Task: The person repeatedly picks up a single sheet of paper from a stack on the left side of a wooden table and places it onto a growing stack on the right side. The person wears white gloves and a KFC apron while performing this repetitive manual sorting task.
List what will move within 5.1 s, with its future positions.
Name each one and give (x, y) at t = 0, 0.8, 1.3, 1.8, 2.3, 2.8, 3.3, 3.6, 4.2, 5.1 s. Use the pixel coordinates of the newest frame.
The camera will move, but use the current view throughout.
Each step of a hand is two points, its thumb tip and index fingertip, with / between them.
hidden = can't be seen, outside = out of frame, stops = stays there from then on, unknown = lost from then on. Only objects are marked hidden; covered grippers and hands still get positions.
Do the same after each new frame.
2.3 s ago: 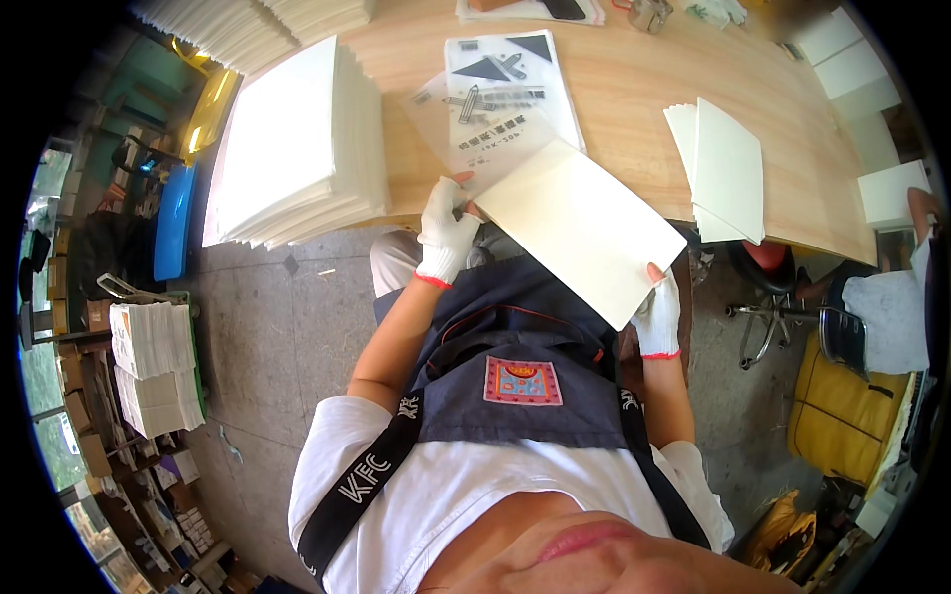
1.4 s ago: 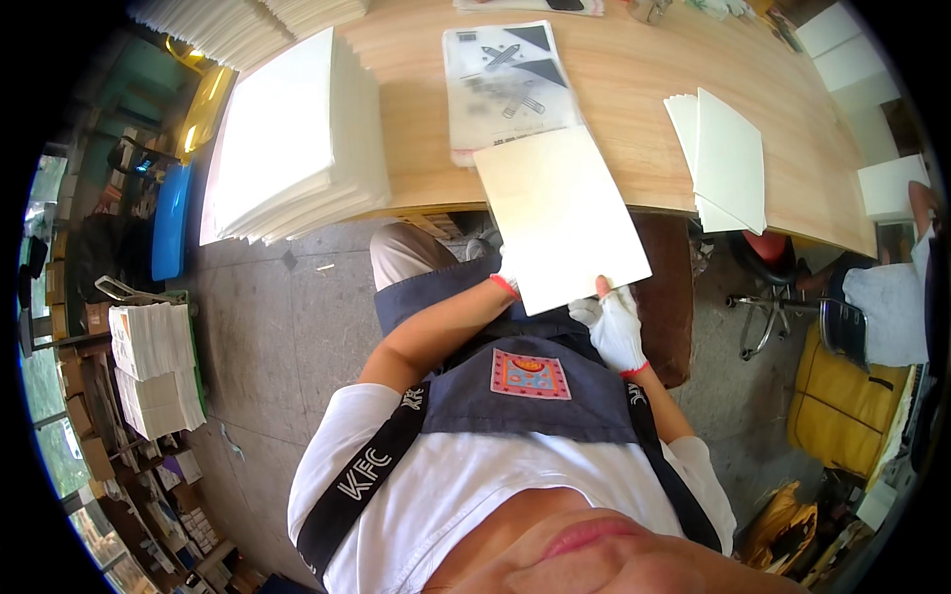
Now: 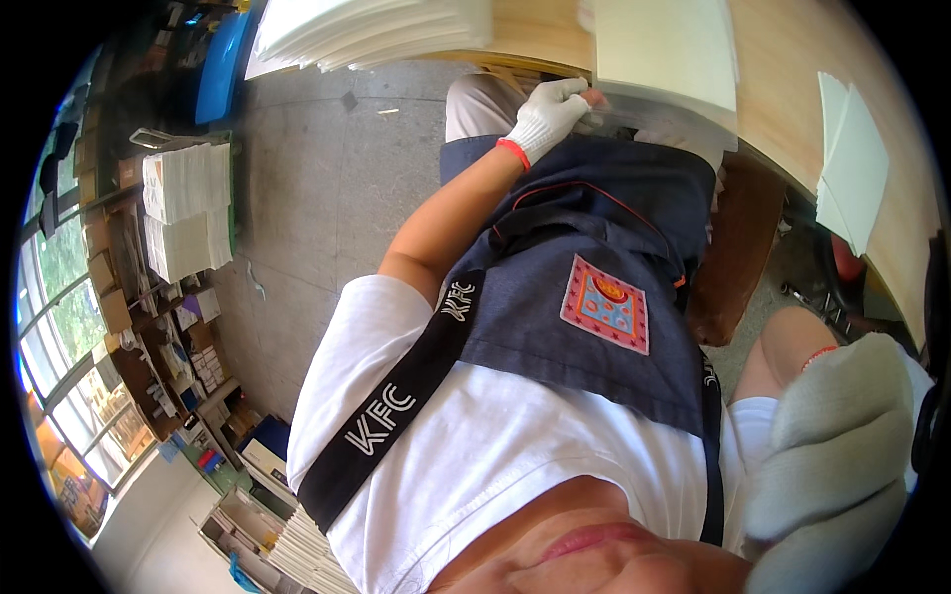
cream paper sheaf: (663, 37) (658, 24) (646, 31) (629, 42) (614, 8) outside outside stops
cream paper sheaf: (857, 166) (857, 166) (857, 166) (857, 166) (857, 166) (857, 166) (857, 166) (854, 165) (860, 146) (708, 117)
clear printed plastic bag: (663, 53) (658, 37) (646, 46) (629, 42) (614, 8) outside outside stops
left hand: (589, 95)/(597, 100) (587, 101)/(594, 109) (559, 99)/(572, 89) (554, 83)/(544, 84) (534, 58)/(520, 58) (266, 66)/(267, 46) (458, 107)/(463, 92) (518, 108)/(529, 96) (603, 24)/(624, 15) (605, 10)/(634, 8)
right hand: (795, 448)/(791, 416) (616, 119)/(623, 112) (725, 227)/(732, 219) (690, 122)/(701, 130) (675, 104)/(657, 104) outside/(472, 12) (849, 246)/(842, 249) (850, 235)/(844, 241) (854, 216)/(854, 204) (744, 202)/(747, 181)

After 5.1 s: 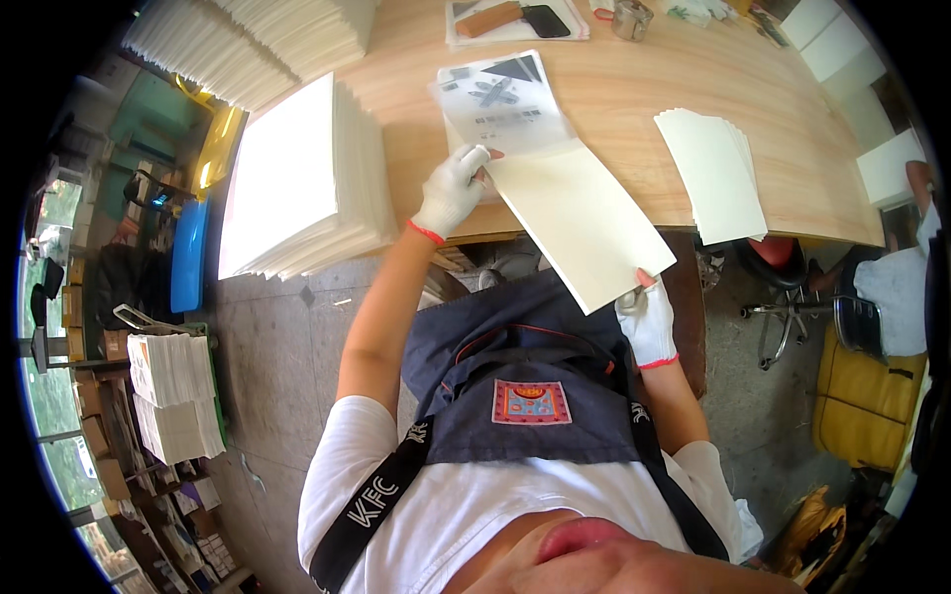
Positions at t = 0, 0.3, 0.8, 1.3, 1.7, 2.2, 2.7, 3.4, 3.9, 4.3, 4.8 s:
cream paper sheaf: (582, 223) (576, 233) (562, 239) (520, 164) (522, 165) (517, 177) (508, 182) (398, 156) (284, 171) stops
clear printed plastic bag: (498, 119) (490, 131) (484, 148) (522, 176) (524, 179) (519, 188) (508, 182) (396, 156) (284, 171) stops
left hand: (474, 175)/(494, 164) (470, 195)/(474, 184) (539, 224)/(544, 208) (537, 264)/(546, 259) (485, 258)/(494, 259) (468, 264)/(467, 262) (471, 253)/(461, 258) (336, 250)/(335, 243) (268, 287)/(257, 275) (417, 289)/(420, 277) (462, 264)/(470, 254)
right hand: (640, 273)/(637, 254) (636, 278)/(630, 260) (628, 288)/(618, 267) (573, 237)/(556, 226) (505, 262)/(509, 255) (668, 315)/(671, 310) (569, 235)/(579, 232) (492, 209)/(491, 217) (453, 194)/(452, 220) (721, 248)/(711, 252) (730, 232)/(722, 237)

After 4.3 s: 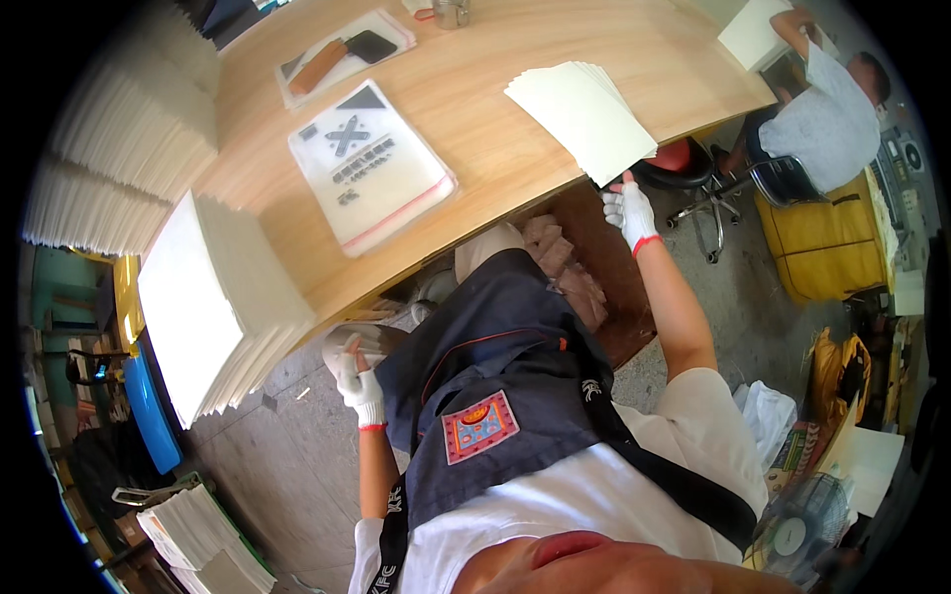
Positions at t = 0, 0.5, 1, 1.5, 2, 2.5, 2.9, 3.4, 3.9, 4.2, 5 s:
cream paper sheaf: (585, 120) (586, 120) (587, 106) (478, 234) (467, 214) (461, 240) (393, 194) (390, 199) (395, 210) (389, 212) (303, 241)
clear printed plastic bag: (370, 166) (370, 166) (370, 166) (359, 163) (358, 158) (362, 189) (402, 204) (401, 209) (403, 220) (394, 219) (304, 241)
left hand: (356, 355)/(353, 343) (382, 316)/(385, 302) (363, 233)/(363, 217) (344, 229)/(349, 211) (355, 224)/(367, 204) (441, 230)/(428, 212) (450, 280)/(452, 272) (400, 297)/(410, 298) (391, 315)/(381, 307) (405, 297)/(398, 303) (286, 351)/(282, 348)
right hand: (618, 180)/(610, 188) (620, 161)/(615, 169) (633, 132)/(630, 135) (565, 220)/(542, 205) (537, 245)/(524, 230) (531, 272)/(516, 267) (461, 238)/(445, 237) (420, 297)/(422, 285) (598, 272)/(595, 264) (488, 242)/(477, 225) (400, 236)/(404, 254)

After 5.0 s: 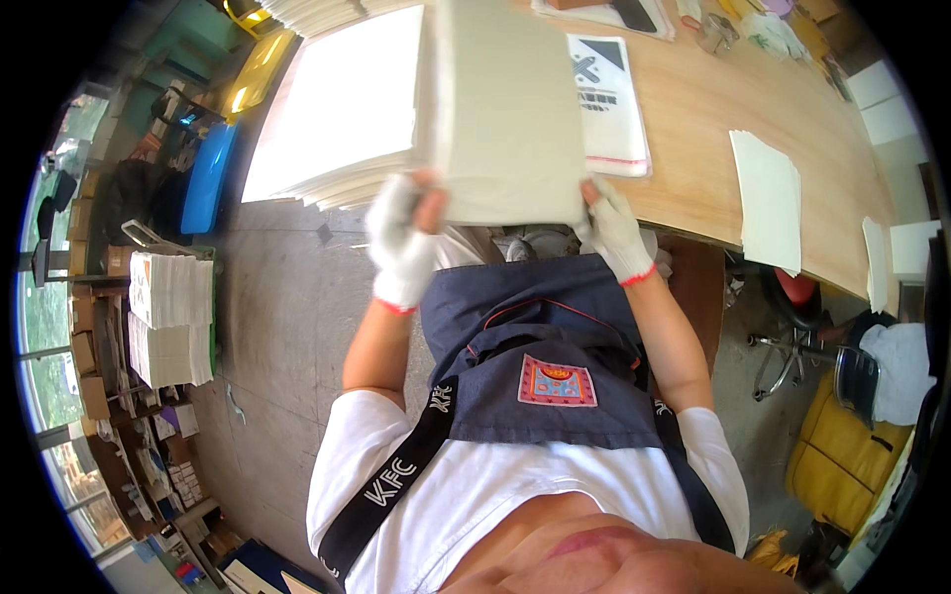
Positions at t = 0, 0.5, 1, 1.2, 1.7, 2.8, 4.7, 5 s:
cream paper sheaf: (510, 119) (341, 96) stops
cream paper sheaf: (768, 199) (768, 199) (768, 199) (768, 205) (785, 200) (647, 206) (589, 154) (586, 155)
clear printed plastic bag: (510, 119) (341, 96) stops
clear printed plastic bag: (603, 101) (603, 101) (603, 101) (603, 101) (613, 107) (602, 103) (592, 168) (589, 167)
left hand: (435, 192)/(434, 187) (275, 206)/(271, 188) (475, 240)/(481, 228) (510, 233)/(521, 224) (548, 146)/(560, 133) (546, 154)/(553, 128) (533, 236)/(540, 240) (516, 234)/(515, 223)
right hand: (585, 178)/(575, 195) (481, 124)/(477, 150) (764, 263)/(748, 265) (765, 255)/(752, 258) (789, 241)/(784, 236) (656, 272)/(651, 263) (566, 245)/(568, 239) (688, 327)/(690, 324)

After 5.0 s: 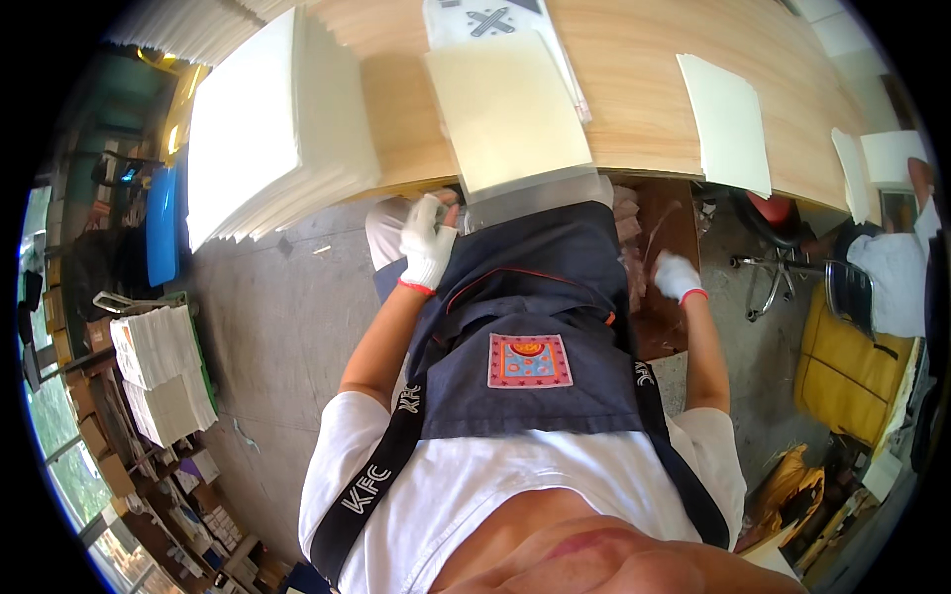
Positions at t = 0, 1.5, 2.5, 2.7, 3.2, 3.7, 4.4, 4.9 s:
cream paper sheaf: (508, 111) (248, 116) (239, 122) stops
cream paper sheaf: (727, 123) (727, 123) (727, 123) (728, 125) (728, 99) (583, 161) (586, 165) (578, 165)
clear printed plastic bag: (511, 125) (246, 118) stops
clear printed plastic bag: (489, 24) (489, 24) (489, 24) (489, 24) (495, 58) (493, 52) (499, 58) (498, 67)
left hand: (455, 210)/(451, 199) (207, 219)/(196, 188) (388, 240)/(389, 226) (445, 210)/(453, 196) (452, 108)/(463, 92) (446, 97)/(459, 87) (471, 127)/(471, 100) (507, 131)/(507, 122)
right hand: (662, 264)/(664, 259) (300, 121)/(340, 120) (725, 186)/(712, 187) (732, 176)/(718, 178) (746, 161)/(739, 157) (635, 220)/(629, 206) (620, 236)/(612, 217) (617, 238)/(604, 227)

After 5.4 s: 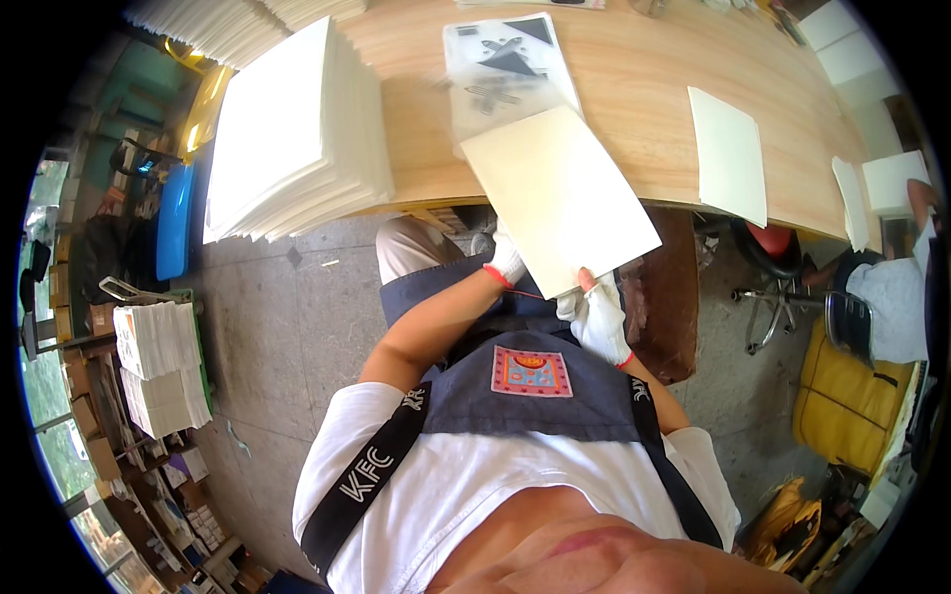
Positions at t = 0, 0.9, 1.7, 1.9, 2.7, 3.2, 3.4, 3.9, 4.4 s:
cream paper sheaf: (560, 198) (538, 126) (531, 138) (531, 138) (488, 135) (267, 121) stops
clear printed plastic bag: (514, 122) (540, 140) (531, 152) (529, 138) (489, 135) (267, 121) stops
left hand: (524, 205)/(542, 198) (491, 213)/(498, 220) (485, 216)/(486, 215) (482, 218)/(474, 217) (444, 191)/(437, 203) (215, 214)/(203, 188) (257, 250)/(248, 236) (430, 237)/(435, 225) (493, 155)/(498, 134)
right hand: (587, 269)/(577, 259) (535, 223)/(526, 214) (614, 236)/(617, 209) (589, 213)/(596, 204) (557, 198)/(545, 197) (340, 130)/(352, 141) (525, 145)/(517, 133) (724, 211)/(716, 206) (742, 192)/(727, 193)

